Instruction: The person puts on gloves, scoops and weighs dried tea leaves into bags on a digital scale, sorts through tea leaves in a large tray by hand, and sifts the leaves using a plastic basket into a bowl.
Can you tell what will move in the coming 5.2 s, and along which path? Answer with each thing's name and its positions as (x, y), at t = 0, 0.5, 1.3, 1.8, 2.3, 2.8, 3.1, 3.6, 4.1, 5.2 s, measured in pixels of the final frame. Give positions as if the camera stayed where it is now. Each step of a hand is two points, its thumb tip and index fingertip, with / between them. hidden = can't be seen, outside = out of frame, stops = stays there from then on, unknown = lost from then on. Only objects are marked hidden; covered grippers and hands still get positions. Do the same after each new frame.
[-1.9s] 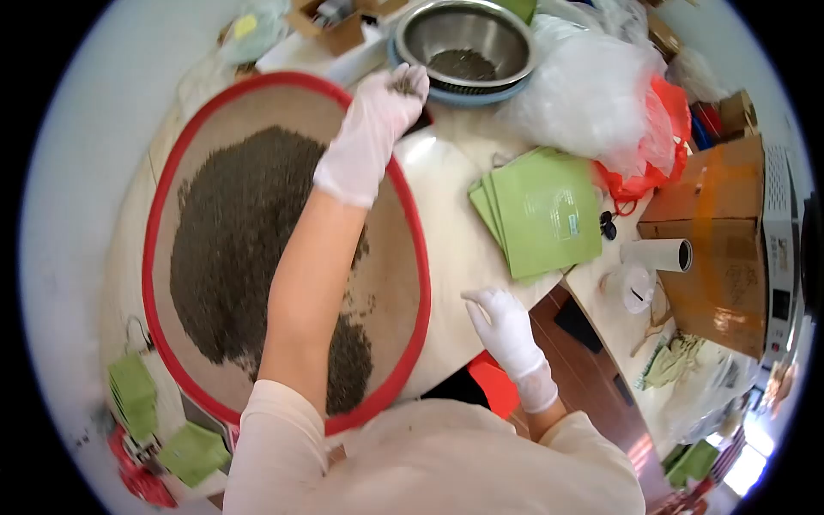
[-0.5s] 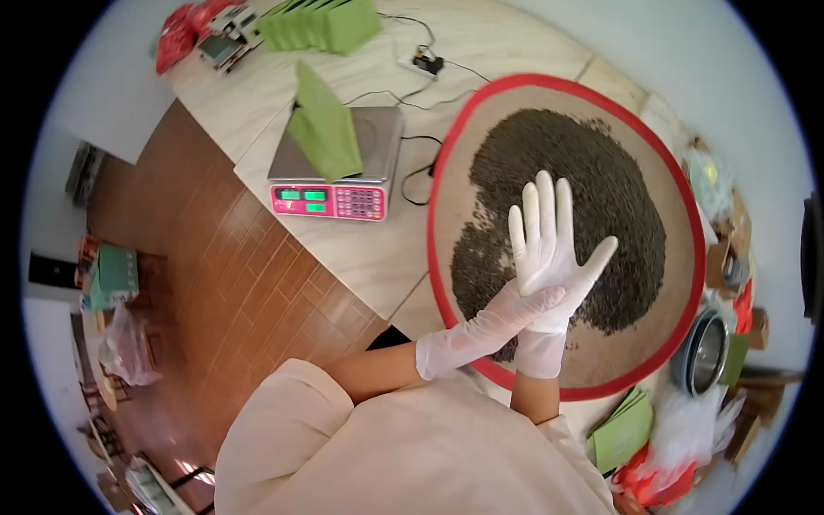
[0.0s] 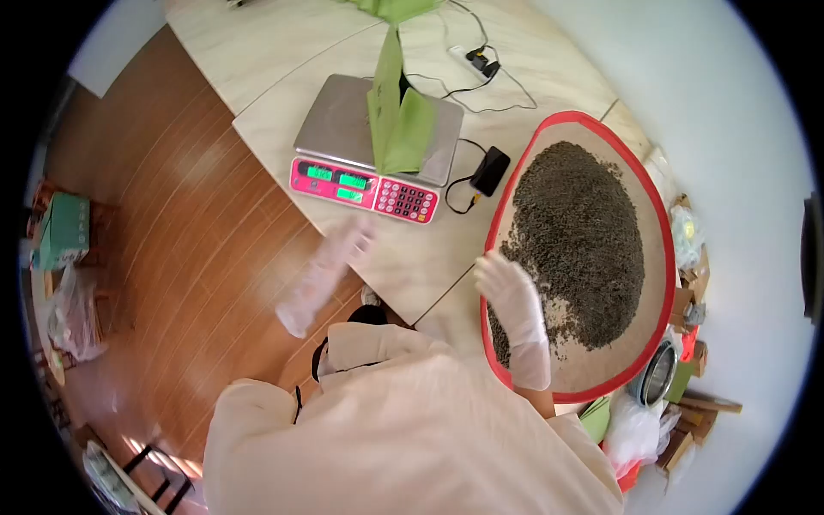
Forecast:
green foil-lined pouch: (398, 109) (417, 115) (478, 141) (543, 285) (546, 299) (570, 319) (570, 302) (561, 271) (562, 276) (567, 297)
left hand: (369, 215)/(381, 222) (396, 73)/(399, 66) (453, 53)/(446, 47) (563, 265)/(550, 259) (575, 317)/(569, 310) (582, 293)/(603, 279) (585, 283)/(604, 271) (578, 250)/(582, 235) (579, 256)/(583, 241) (589, 281)/(599, 266)
right hand: (521, 264)/(495, 252) (538, 326)/(549, 320) (520, 341)/(536, 319) (577, 347)/(583, 333) (616, 336)/(621, 323) (589, 333)/(605, 312) (615, 354)/(616, 334) (531, 363)/(540, 354) (516, 354)/(536, 314) (622, 343)/(626, 320)

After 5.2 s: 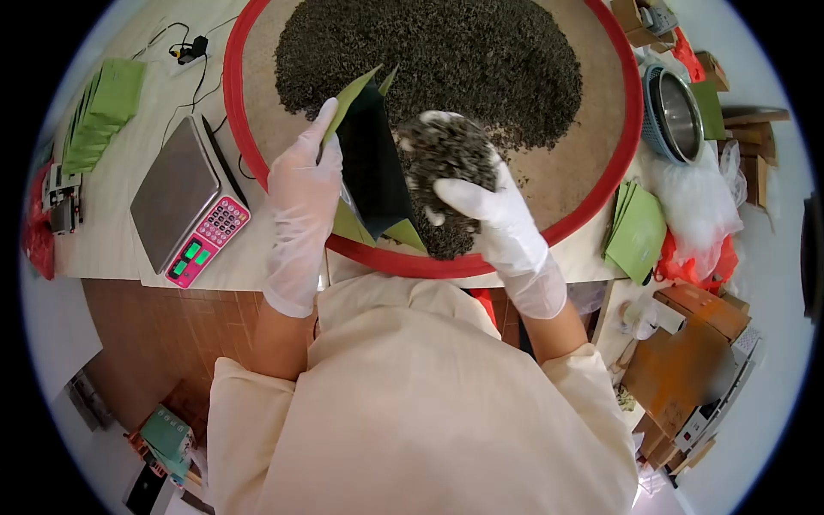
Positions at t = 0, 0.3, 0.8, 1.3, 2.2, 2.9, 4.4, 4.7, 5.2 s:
green foil-lined pouch: (369, 161) (373, 152) (336, 149) (316, 146) (348, 155) (360, 166) (330, 153) (335, 157) (365, 162)
left hand: (330, 138)/(331, 104) (327, 141)/(325, 107) (276, 136)/(273, 106) (252, 140)/(250, 114) (298, 135)/(297, 103) (309, 146)/(305, 114) (269, 147)/(263, 118) (273, 148)/(270, 119) (320, 130)/(316, 98)
right hand: (431, 183)/(427, 127) (364, 187)/(378, 120) (483, 200)/(487, 169) (418, 234)/(434, 173) (449, 183)/(445, 172) (453, 169)/(425, 139) (411, 234)/(401, 189) (416, 229)/(414, 204) (466, 160)/(457, 142)

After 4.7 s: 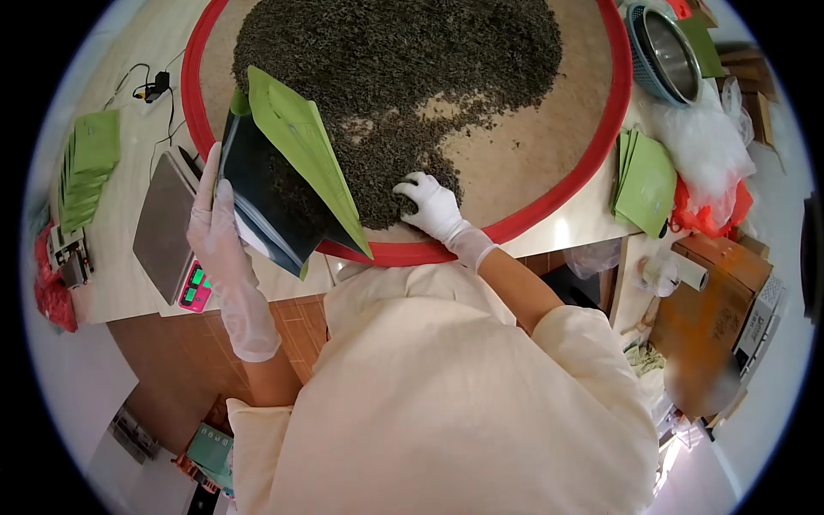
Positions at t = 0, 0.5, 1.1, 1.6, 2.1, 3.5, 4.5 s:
green foil-lined pouch: (290, 170) (324, 165) (294, 174) (163, 251) (128, 259) (140, 254) (171, 270)
left hand: (225, 180)/(218, 151) (264, 150)/(254, 118) (210, 169)/(209, 133) (91, 253)/(77, 226) (92, 259)/(90, 247) (106, 272)/(111, 265) (98, 306)/(99, 285)
right hand: (405, 216)/(399, 191) (415, 147)/(403, 129) (287, 186)/(261, 142) (399, 215)/(396, 185) (329, 220)/(339, 202) (420, 222)/(434, 204) (373, 220)/(349, 187)

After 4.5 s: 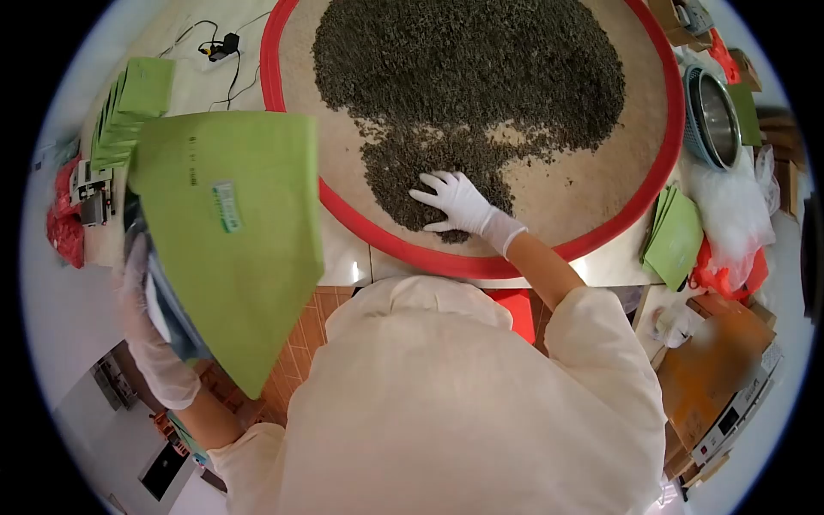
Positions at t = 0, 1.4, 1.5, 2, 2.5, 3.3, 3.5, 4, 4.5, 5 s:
green foil-lined pouch: (229, 232) (350, 167) (280, 159) (170, 187) (171, 206) (171, 206) (171, 206) (171, 206) (134, 139) (163, 72)
left hand: (134, 249)/(139, 228) (263, 159)/(267, 144) (189, 172)/(207, 172) (122, 192)/(136, 204) (114, 239)/(125, 229) (148, 281)/(158, 276) (156, 290)/(165, 286) (157, 267)/(149, 268) (168, 228)/(157, 226) (170, 226)/(161, 223)
right hand: (430, 227)/(414, 191) (569, 210)/(525, 189) (547, 194)/(517, 184) (474, 235)/(484, 246) (438, 251)/(452, 245) (340, 216)/(349, 200) (266, 203)/(276, 183) (124, 249)/(108, 210) (103, 143)/(109, 134) (139, 66)/(150, 61)

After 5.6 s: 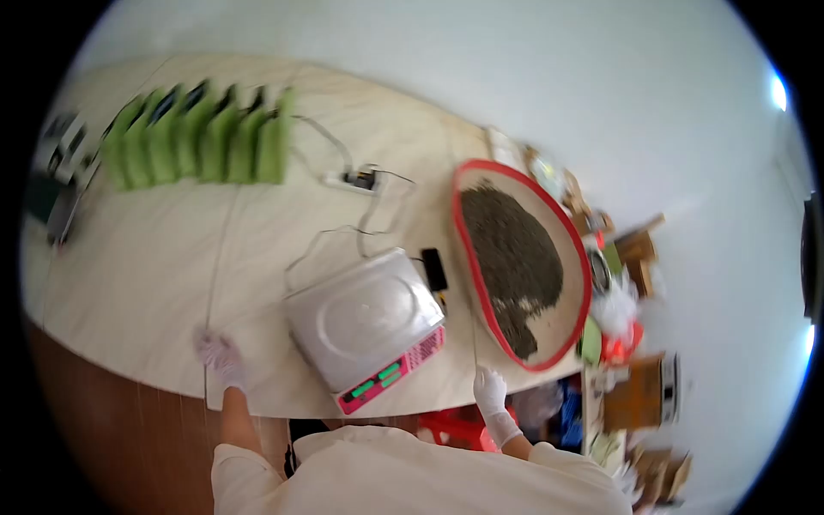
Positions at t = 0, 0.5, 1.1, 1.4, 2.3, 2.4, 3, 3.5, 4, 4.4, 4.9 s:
green foil-lined pouch: (590, 341) (590, 341) (590, 341) (590, 341) (593, 338) (604, 334) (579, 353) (561, 353) (565, 335) (579, 337) (589, 362)
left hand: (219, 337)/(202, 326) (431, 339)/(419, 322) (543, 308)/(544, 301) (545, 304)/(545, 298) (560, 309)/(555, 305) (567, 307)/(560, 303) (573, 336)/(569, 339) (575, 349)/(566, 348) (594, 371)/(589, 372) (598, 373)/(599, 367) (604, 362)/(594, 346)
right hand: (478, 374)/(478, 366) (504, 472)/(500, 477) (509, 468)/(506, 472) (544, 434)/(559, 437) (593, 342)/(592, 340) (607, 338)/(606, 334) (614, 334)/(617, 333) (593, 379)/(591, 374) (581, 353)/(579, 340) (595, 336)/(591, 327) (585, 350)/(584, 338)

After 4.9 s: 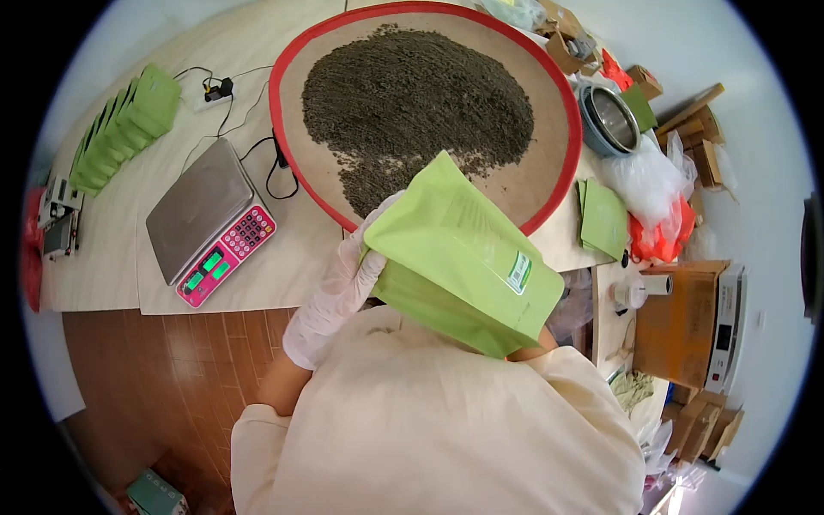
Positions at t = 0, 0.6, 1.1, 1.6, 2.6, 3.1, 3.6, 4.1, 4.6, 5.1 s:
green foil-lined pouch: (461, 255) (449, 257) (506, 177) (348, 189) (307, 281) (305, 270) (308, 268) stops
left hand: (397, 256)/(399, 215) (398, 233)/(398, 176) (453, 248)/(475, 199) (297, 256)/(284, 213) (284, 303)/(277, 297) (281, 283)/(281, 282) (283, 285)/(286, 282) (287, 287)/(288, 285) (291, 288)/(290, 285) (293, 284)/(294, 280)
right hand: (400, 223)/(401, 197) (427, 253)/(426, 227) (492, 172)/(483, 158) (450, 261)/(437, 259) (383, 207)/(369, 194) (372, 163)/(362, 149) (393, 181)/(383, 180) (379, 154)/(369, 153) (349, 150)/(346, 145) (354, 152)/(355, 152)

